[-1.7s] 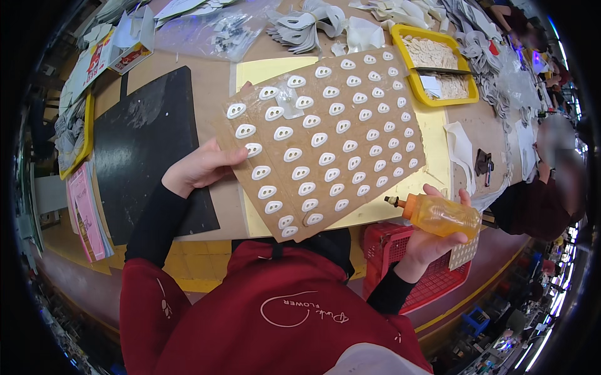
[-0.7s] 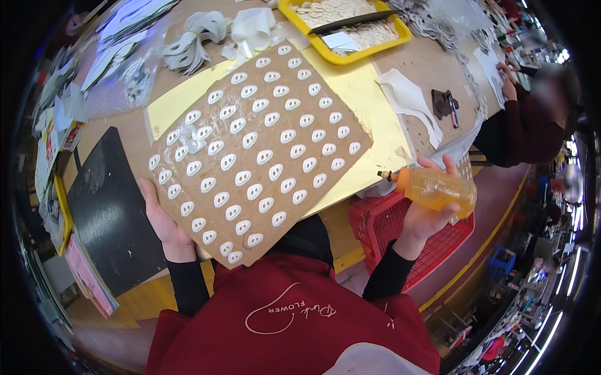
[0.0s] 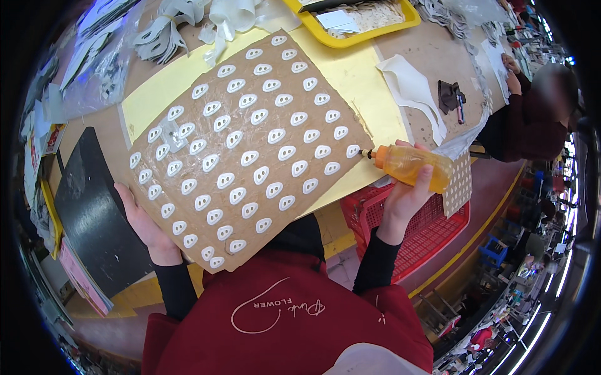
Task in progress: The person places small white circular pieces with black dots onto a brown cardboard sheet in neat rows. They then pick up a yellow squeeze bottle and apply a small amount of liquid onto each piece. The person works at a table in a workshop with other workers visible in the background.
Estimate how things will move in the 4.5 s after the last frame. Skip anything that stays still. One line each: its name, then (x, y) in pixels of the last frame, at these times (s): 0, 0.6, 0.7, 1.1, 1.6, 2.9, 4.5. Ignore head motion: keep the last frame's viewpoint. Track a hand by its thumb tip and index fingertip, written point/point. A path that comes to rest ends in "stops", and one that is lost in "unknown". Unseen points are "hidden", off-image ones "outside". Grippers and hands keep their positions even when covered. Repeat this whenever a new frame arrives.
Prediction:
yellow squeeze bottle: (412, 167) (414, 166) (415, 167) (414, 168) (412, 172) (394, 181) (412, 166)
right hand: (433, 164)/(420, 143) (431, 165)/(421, 143) (431, 164)/(421, 143) (429, 166)/(422, 143) (424, 172)/(419, 147) (379, 188)/(401, 151) (406, 161)/(414, 141)

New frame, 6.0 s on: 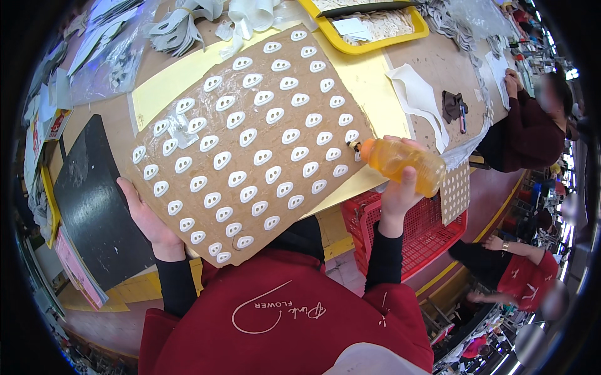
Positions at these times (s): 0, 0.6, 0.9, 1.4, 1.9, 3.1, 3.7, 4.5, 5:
yellow squeeze bottle: (403, 164) (399, 166) (391, 161) (398, 140) (410, 131) (411, 138) (404, 144) (400, 122) (409, 111)
right hand: (409, 167)/(407, 138) (393, 171)/(404, 139) (365, 162)/(390, 132) (375, 139)/(396, 117) (395, 126)/(409, 111) (418, 133)/(415, 116) (402, 144)/(409, 119) (382, 116)/(399, 96) (399, 102)/(407, 96)

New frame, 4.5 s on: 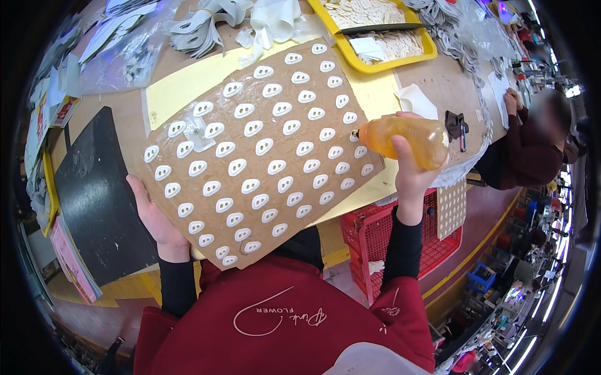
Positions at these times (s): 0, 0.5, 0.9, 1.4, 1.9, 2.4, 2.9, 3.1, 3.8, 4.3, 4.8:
brown cardboard sheet with white pieces: hidden hidden hidden hidden (268, 155) (270, 155) (270, 156) (270, 156) (270, 156) (274, 159) (288, 171)
yellow squeeze bottle: (404, 140) (412, 130) (411, 140) (414, 135) (401, 138) (397, 141) (399, 119) (394, 116) (407, 119) (452, 138) (417, 122)
right hand: (387, 134)/(404, 116) (404, 121)/(411, 115) (408, 131)/(415, 122) (431, 129)/(419, 118) (403, 132)/(410, 120) (382, 134)/(399, 117) (383, 109)/(397, 97) (378, 106)/(391, 99) (399, 109)/(406, 104) (483, 144)/(449, 115) (430, 116)/(423, 107)

